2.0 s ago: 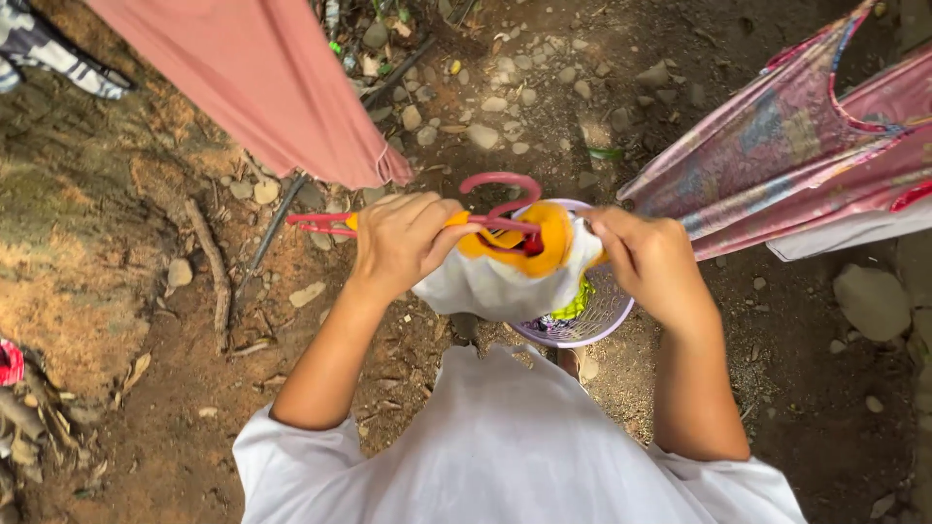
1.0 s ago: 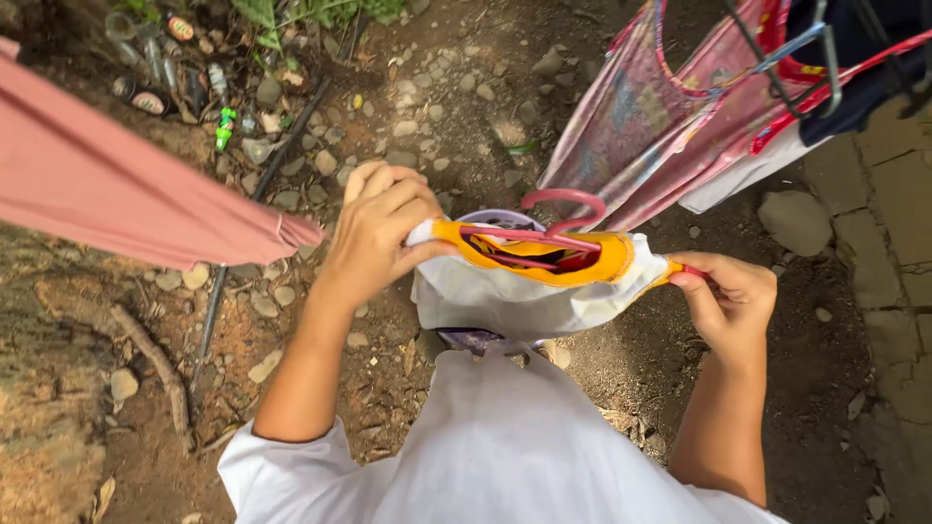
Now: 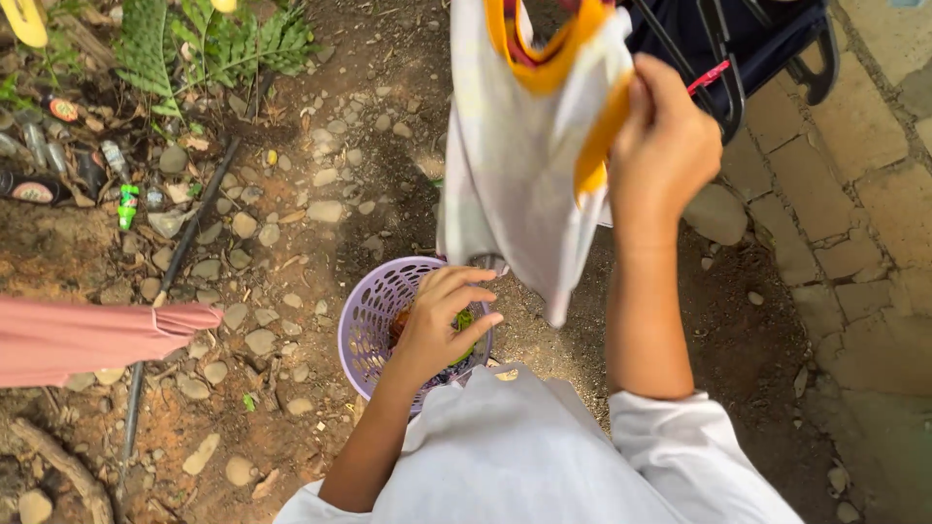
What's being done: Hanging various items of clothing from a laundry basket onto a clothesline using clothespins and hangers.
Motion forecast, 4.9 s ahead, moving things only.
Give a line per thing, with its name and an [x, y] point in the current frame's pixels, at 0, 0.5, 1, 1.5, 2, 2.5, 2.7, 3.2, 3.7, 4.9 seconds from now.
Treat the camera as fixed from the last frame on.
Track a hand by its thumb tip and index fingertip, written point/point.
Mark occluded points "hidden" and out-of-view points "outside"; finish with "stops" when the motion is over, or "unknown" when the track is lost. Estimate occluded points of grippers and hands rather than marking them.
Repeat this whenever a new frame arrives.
white jersey with yellow trim: [532, 138] [502, 181] stops
pink plastic hanger: [575, 15] hidden hidden hidden hidden hidden hidden hidden [514, 155] hidden
lime green strappy top: [460, 332] [460, 332] [460, 332] [460, 332] [359, 274] [278, 280] [181, 277] [120, 304] [287, 280] [560, 272]
black plastic hanger: [714, 65] [714, 65] [714, 65] [714, 65] [714, 65] [714, 65] [714, 65] [714, 65] [714, 65] [626, 6]
left hand: [497, 318]/[488, 300] [443, 324]/[433, 314] [333, 375]/[328, 371] [339, 397]/[339, 396] [337, 375]/[336, 374] [334, 355]/[334, 349] [332, 343]/[331, 354] [324, 336]/[338, 326] [370, 301]/[374, 262] [604, 277]/[598, 271]
right hand: [640, 81]/[642, 64] [554, 130]/[555, 91] [403, 327]/[402, 319] [448, 326]/[451, 323] [424, 304]/[425, 302] [401, 334]/[396, 333] [368, 330]/[361, 318] [408, 306]/[422, 271] [561, 282]/[563, 263] [632, 45]/[659, 14]

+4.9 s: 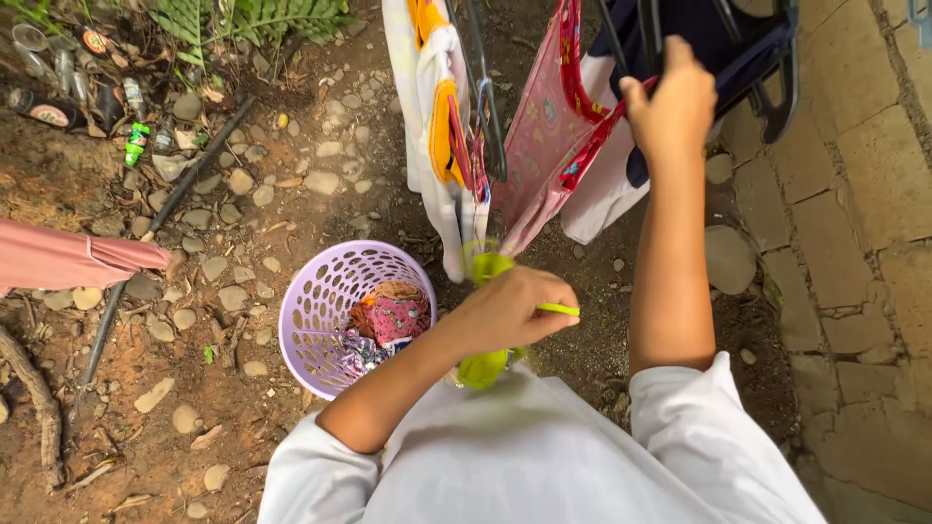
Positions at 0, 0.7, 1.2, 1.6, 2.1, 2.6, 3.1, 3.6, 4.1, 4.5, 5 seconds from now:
lime green strappy top: [488, 327] [557, 243] [600, 159] [591, 56] [461, 138] stops
black plastic hanger: [641, 29] [662, 44] [656, 97] [689, 15] [661, 105] stops
pink tank top with red trim: [553, 138] [599, 58] [593, 249] [581, 192] [462, 208] stops
rust brown underwear: [361, 311] [361, 311] [361, 311] [361, 311] [361, 311] [361, 311] [361, 311] [361, 311] [374, 308] [346, 309] [328, 299]
left hand: [570, 320]/[565, 313] [658, 147]/[651, 135] [638, 73]/[646, 39] [560, 270]/[563, 254] [436, 322]/[440, 313] [360, 366]/[357, 359] [320, 391]/[324, 389] [325, 361]/[328, 361] [329, 356]/[333, 356] [337, 346]/[324, 328] [346, 337]/[301, 286]
right hand: [641, 72]/[674, 42] [712, 150]/[718, 117] [699, 187]/[710, 157] [694, 68]/[702, 43] [647, 120]/[673, 106] [471, 350]/[471, 345] [425, 327]/[427, 318] [390, 316]/[390, 311] [389, 320]/[388, 322] [357, 340]/[360, 336] [350, 323]/[354, 287]

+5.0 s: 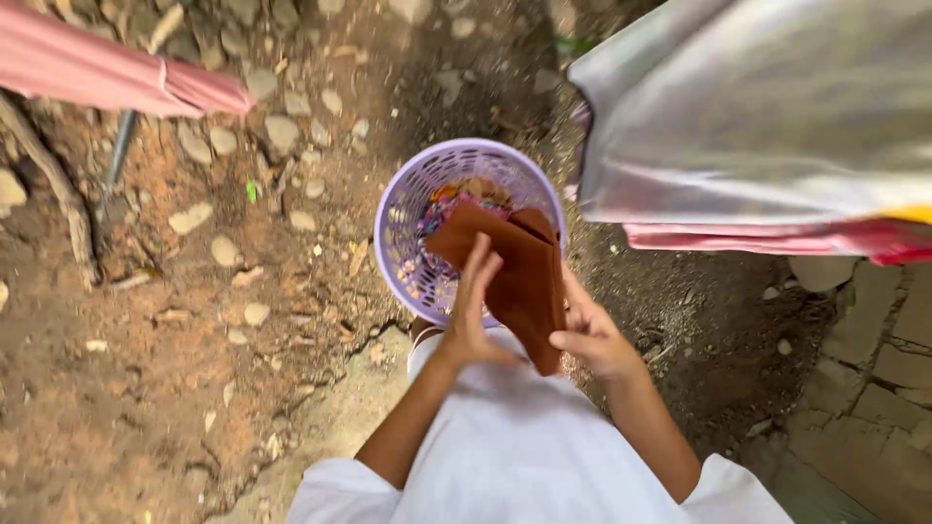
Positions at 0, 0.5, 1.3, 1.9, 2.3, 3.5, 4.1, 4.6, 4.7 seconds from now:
rust brown underwear: [517, 274] [576, 311] [644, 369] [723, 329] [749, 386] [732, 357] [702, 390] [654, 296] [711, 326]
left hand: [533, 341]/[494, 250] [585, 311]/[587, 289] [610, 300]/[644, 305] [574, 301]/[564, 293] [683, 374]/[650, 339] [671, 304]/[671, 282] [686, 405]/[684, 381] [563, 338]/[558, 326] [600, 358]/[599, 331]
right hand: [553, 334]/[549, 262] [595, 310]/[630, 260] [741, 404]/[690, 332] [821, 431]/[833, 398] [861, 422]/[879, 424] [820, 465]/[838, 387] [666, 412]/[664, 378] [726, 335]/[739, 333] [748, 375]/[769, 363]

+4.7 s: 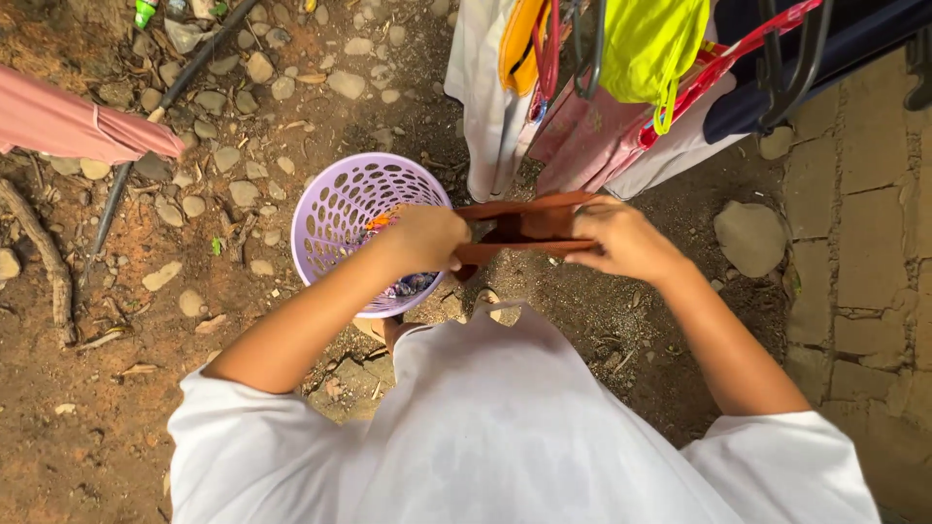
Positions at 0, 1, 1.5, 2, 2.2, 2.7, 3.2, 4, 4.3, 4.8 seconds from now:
rust brown underwear: [527, 227] [495, 304] [566, 190] [641, 87] [619, 25] [595, 19] stops
gray plastic hanger: [585, 51] outside [625, 152] [701, 25] outside [679, 13] stops
pastel floral tank top: hidden [556, 107] [591, 247] [579, 243] [552, 174] [578, 121] stops
pink cartoon-print pants: [407, 254] [407, 254] [407, 254] [407, 254] [407, 254] [407, 254] [407, 254] [407, 254] [407, 254] [380, 238]
left hand: [453, 274]/[450, 255] [589, 277]/[552, 277] [704, 111]/[669, 101] [631, 184]/[622, 178] [572, 255]/[570, 253] [474, 272]/[476, 273] [348, 298]/[351, 298] [302, 300]/[303, 303] [287, 288]/[292, 289] [295, 282]/[299, 284]
right hand: [572, 263]/[583, 249] [657, 12]/outside [674, 236]/[678, 207] [716, 113]/[723, 72] outside [673, 55]/[718, 4] [471, 323]/[464, 316] [414, 265]/[416, 261] [404, 254]/[401, 248] [405, 248]/[403, 252]

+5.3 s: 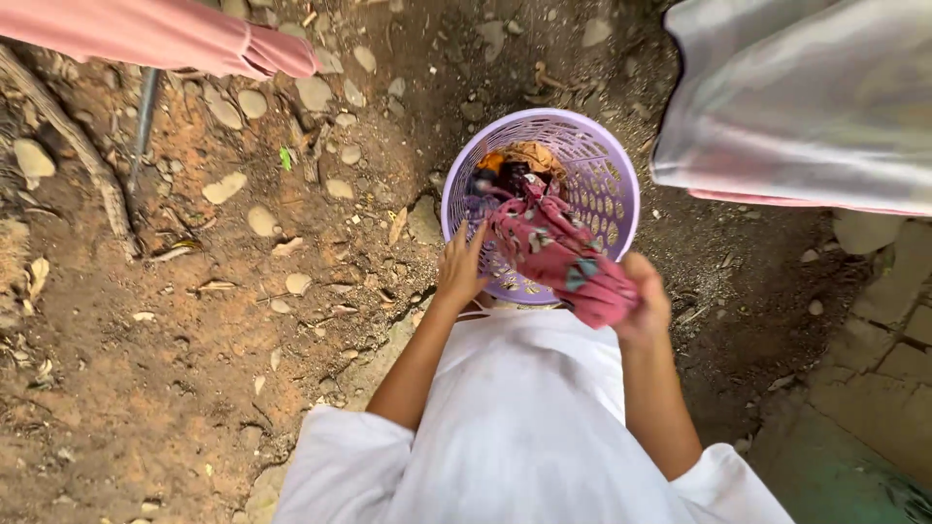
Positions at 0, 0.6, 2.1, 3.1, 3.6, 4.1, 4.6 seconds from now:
pink cartoon-print pants: [561, 255] [574, 310] [768, 446] [760, 485] [584, 359] [577, 332] [585, 504]
left hand: [489, 274]/[485, 220] [553, 254]/[576, 240] [769, 485]/[793, 404] [468, 420]/[480, 389] [177, 240]/[201, 254] [98, 231]/[158, 264] [720, 514]/[718, 488]
right hand: [652, 279]/[638, 288] [603, 358]/[641, 285] [806, 448]/[786, 411] outside outside outside [673, 503]/[684, 428]

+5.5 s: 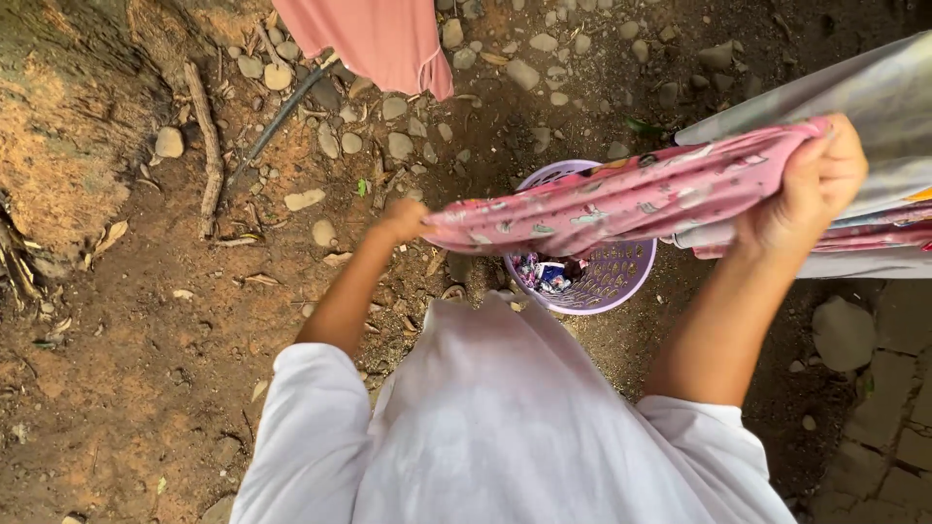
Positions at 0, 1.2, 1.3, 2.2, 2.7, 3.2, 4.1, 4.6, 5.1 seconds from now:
pink cartoon-print pants: [619, 196] [584, 160] [585, 156] [533, 201] [520, 187] [538, 168] [623, 108] outside hidden
left hand: [437, 237]/[420, 229] [413, 64]/[410, 71] [408, 57]/[413, 70] [549, 162]/[535, 123] [527, 163]/[526, 150] [505, 133]/[505, 125] [698, 45]/[684, 38] outside unknown
right hand: [812, 145]/[797, 146] [796, 143]/[781, 158] [813, 143]/[795, 153] [601, 173]/[603, 162] [554, 214]/[563, 197] [614, 178]/[615, 177] [735, 4]/outside outside outside

